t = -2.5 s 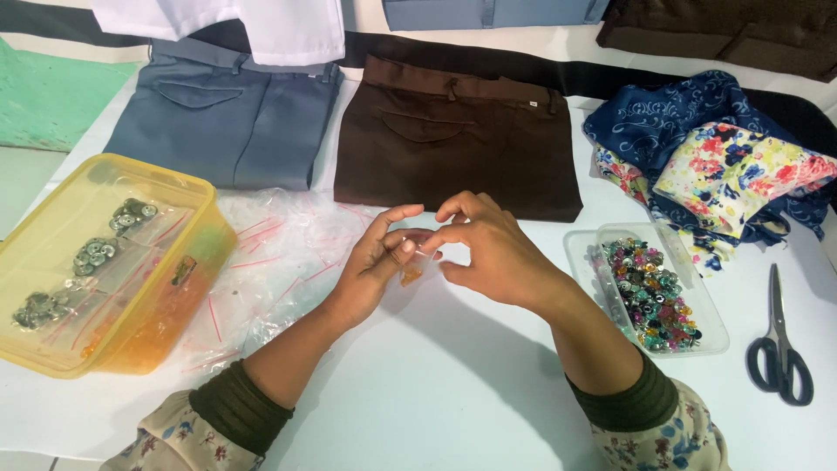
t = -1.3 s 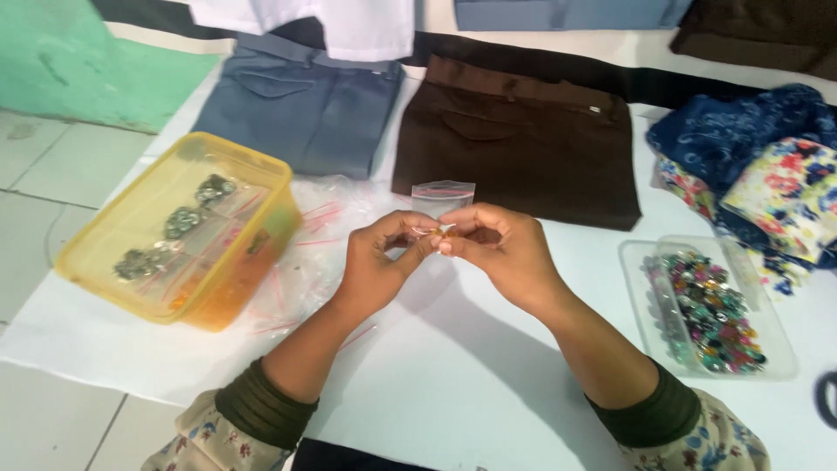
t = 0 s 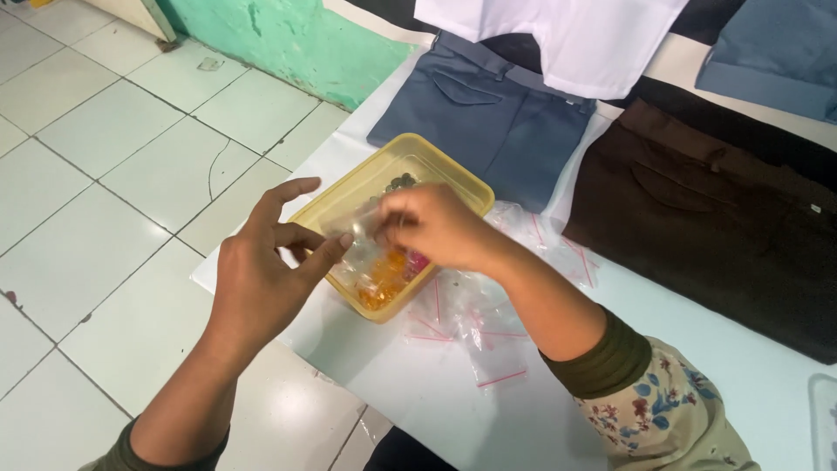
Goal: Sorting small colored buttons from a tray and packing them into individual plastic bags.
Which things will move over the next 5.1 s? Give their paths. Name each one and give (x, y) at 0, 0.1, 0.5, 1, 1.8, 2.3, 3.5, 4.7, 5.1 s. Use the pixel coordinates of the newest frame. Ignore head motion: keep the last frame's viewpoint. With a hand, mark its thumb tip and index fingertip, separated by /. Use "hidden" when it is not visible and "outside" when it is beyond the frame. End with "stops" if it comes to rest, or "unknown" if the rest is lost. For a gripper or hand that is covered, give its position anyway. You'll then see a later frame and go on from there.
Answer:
orange button: hidden hidden hidden hidden hidden hidden outside (714, 382) (698, 376)
left hand: (344, 244)/(314, 192) (344, 242)/(308, 201) (358, 272)/(357, 280) (361, 276)/(358, 241) outside outside outside (728, 396)/(744, 390) (722, 396)/(749, 384)
right hand: (380, 237)/(371, 233) (376, 267)/(373, 261) (385, 284)/(382, 267) (426, 249)/(405, 235) outside outside outside outside outside

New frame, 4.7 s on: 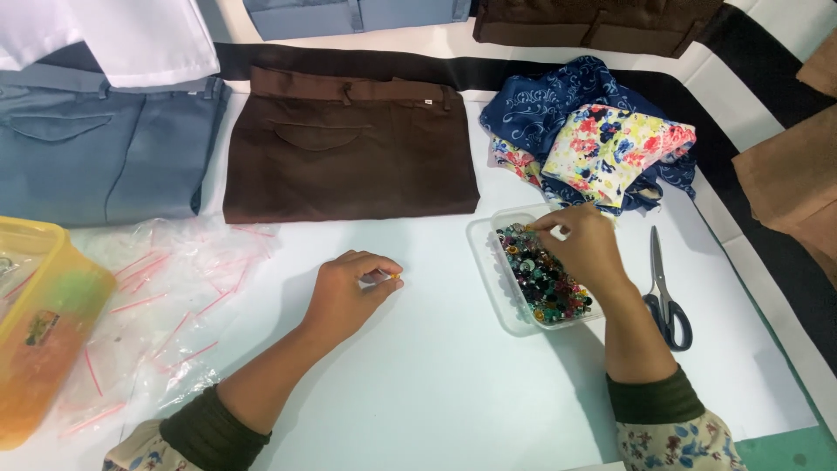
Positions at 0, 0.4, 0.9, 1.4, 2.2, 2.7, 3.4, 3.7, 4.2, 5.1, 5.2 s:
orange button: (395, 277) (384, 280) (371, 282) stops
left hand: (392, 285)/(397, 273) (388, 288)/(395, 267) (368, 289)/(377, 263) (373, 286)/(387, 262) (540, 263)/(542, 256) (537, 259)/(539, 257) (540, 264)/(542, 261) (538, 263)/(539, 262) (548, 264)/(548, 258) (537, 256)/(543, 248) (531, 259)/(535, 252)
right hand: (542, 235)/(535, 229) (451, 261)/(447, 249) (384, 285)/(378, 281) (430, 267)/(425, 257) (558, 275)/(551, 256) (566, 270)/(556, 257) (566, 267)/(560, 259) (562, 268)/(559, 259) (557, 267)/(557, 257) (560, 260)/(561, 256) (558, 260)/(561, 257)

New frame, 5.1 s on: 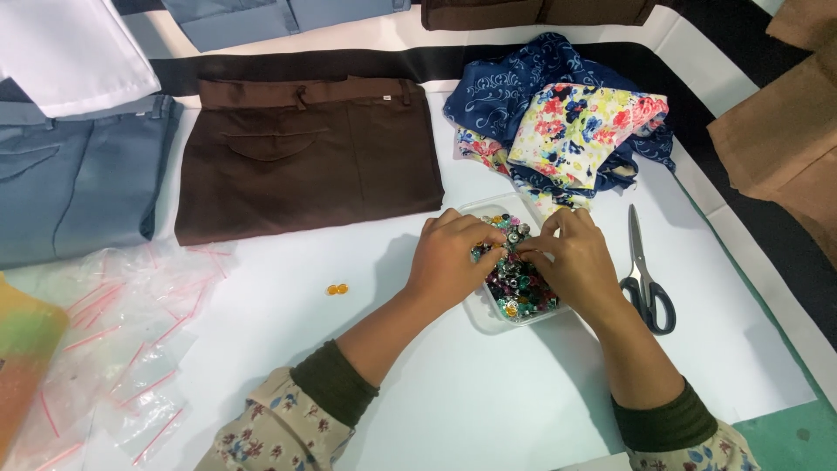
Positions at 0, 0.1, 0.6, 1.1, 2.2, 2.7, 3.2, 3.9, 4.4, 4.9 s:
orange button: hidden hidden hidden hidden hidden hidden hidden (349, 272) (326, 319) (324, 318)
left hand: (497, 249)/(501, 241) (489, 253)/(492, 246) (391, 276)/(395, 269) (319, 301)/(320, 294) (468, 255)/(467, 245) (472, 251)/(469, 247) (478, 247)/(476, 242) (350, 283)/(350, 273) (317, 326)/(319, 317) (356, 320)/(363, 312)
right hand: (525, 251)/(525, 247) (523, 251)/(526, 248) (524, 245)/(525, 240) (372, 311)/(372, 299) (514, 213)/(507, 208) (501, 219)/(502, 215) (504, 218)/(506, 217) (398, 276)/(394, 278) (346, 314)/(346, 315) (432, 253)/(427, 241)

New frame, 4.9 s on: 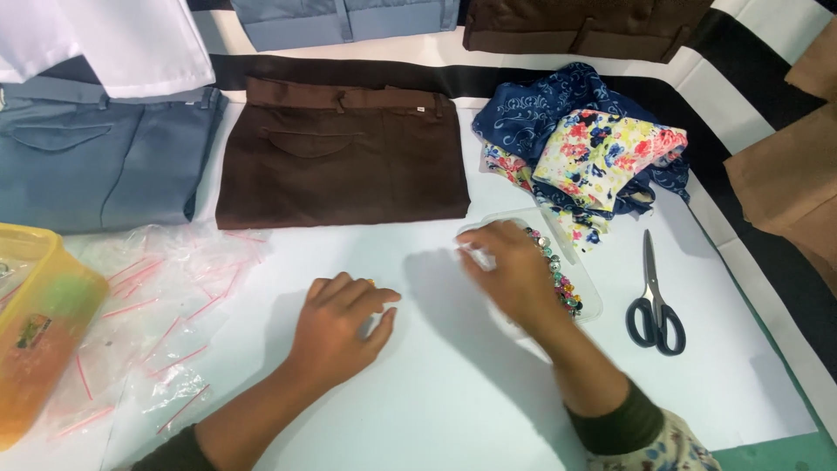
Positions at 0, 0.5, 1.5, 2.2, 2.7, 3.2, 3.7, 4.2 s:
orange button: hidden hidden hidden hidden hidden hidden (360, 306) (359, 324)
orange button: hidden hidden hidden hidden hidden hidden (412, 319) (372, 323)
left hand: (387, 310)/(395, 303) (530, 295)/(534, 293) (538, 282)/(543, 271) (534, 283)/(535, 280) (538, 282)/(540, 276) (528, 270)/(539, 257) (358, 307)/(360, 303) (355, 329)/(357, 320)
right hand: (462, 255)/(460, 242) (563, 289)/(555, 279) (556, 297)/(553, 281) (570, 283)/(569, 275) (570, 282)/(569, 276) (558, 250)/(563, 241) (417, 318)/(414, 315) (375, 323)/(380, 321)

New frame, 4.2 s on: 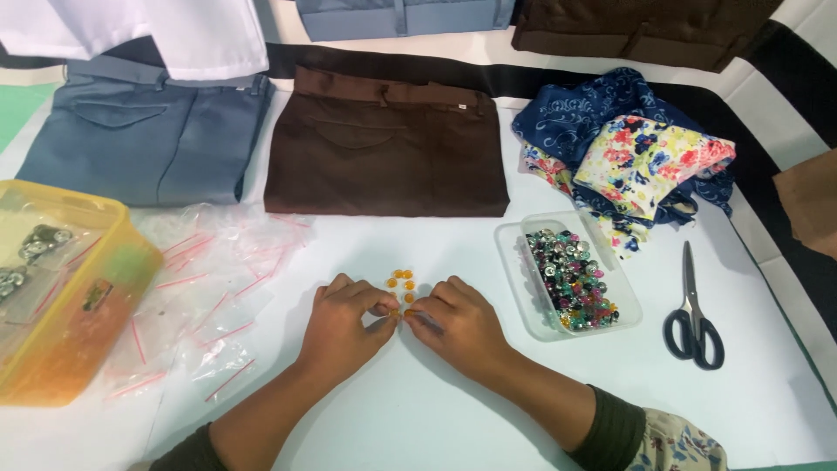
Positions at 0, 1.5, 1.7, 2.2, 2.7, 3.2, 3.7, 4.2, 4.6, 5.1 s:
small clear zip bag with red strip: (220, 368) (220, 368) (220, 368) (215, 358) (301, 271) (343, 245) stops
orange button: (399, 273) (399, 273) (399, 273) (399, 273) (399, 273) (399, 273) (383, 254) (364, 231) hidden hidden
left hand: (391, 317)/(393, 309) (316, 274)/(323, 254) (225, 340)/(229, 309) (208, 372)/(198, 374) (303, 287)/(291, 266) (351, 243)/(339, 242) (358, 247)/(334, 251) (366, 252)/(342, 255) stops
right hand: (412, 313)/(417, 311) (344, 290)/(336, 286) (285, 329)/(274, 322) (241, 387)/(233, 364) (327, 265)/(298, 230) (409, 252)/(405, 255) (398, 268)/(398, 271) (369, 229)/(366, 233) (384, 234)/(385, 233) (390, 261)/(387, 263)

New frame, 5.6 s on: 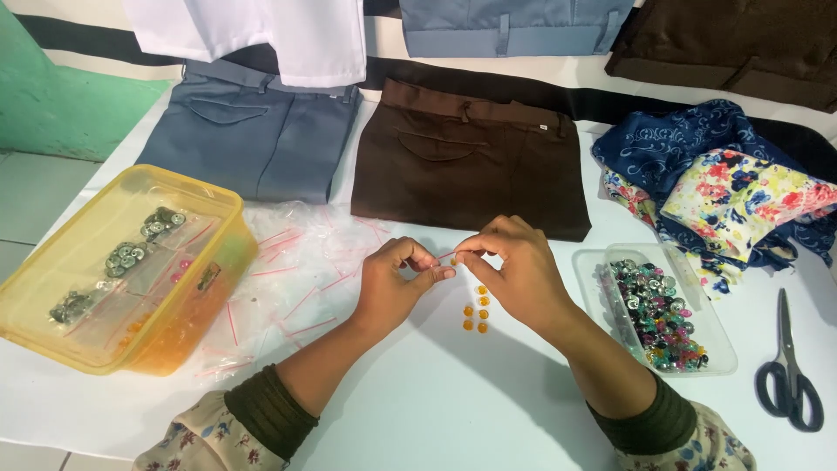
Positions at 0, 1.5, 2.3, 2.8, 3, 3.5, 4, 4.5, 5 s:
orange button: (468, 310) (468, 310) (465, 299) (455, 269) hidden hidden hidden hidden hidden
right hand: (464, 257)/(460, 255) (469, 258)/(469, 252) (472, 298)/(470, 301) (467, 266)/(464, 261) (479, 271)/(484, 270) (483, 297)/(487, 299) (486, 295)/(489, 300) (484, 297)/(489, 301) (486, 301)/(478, 298)

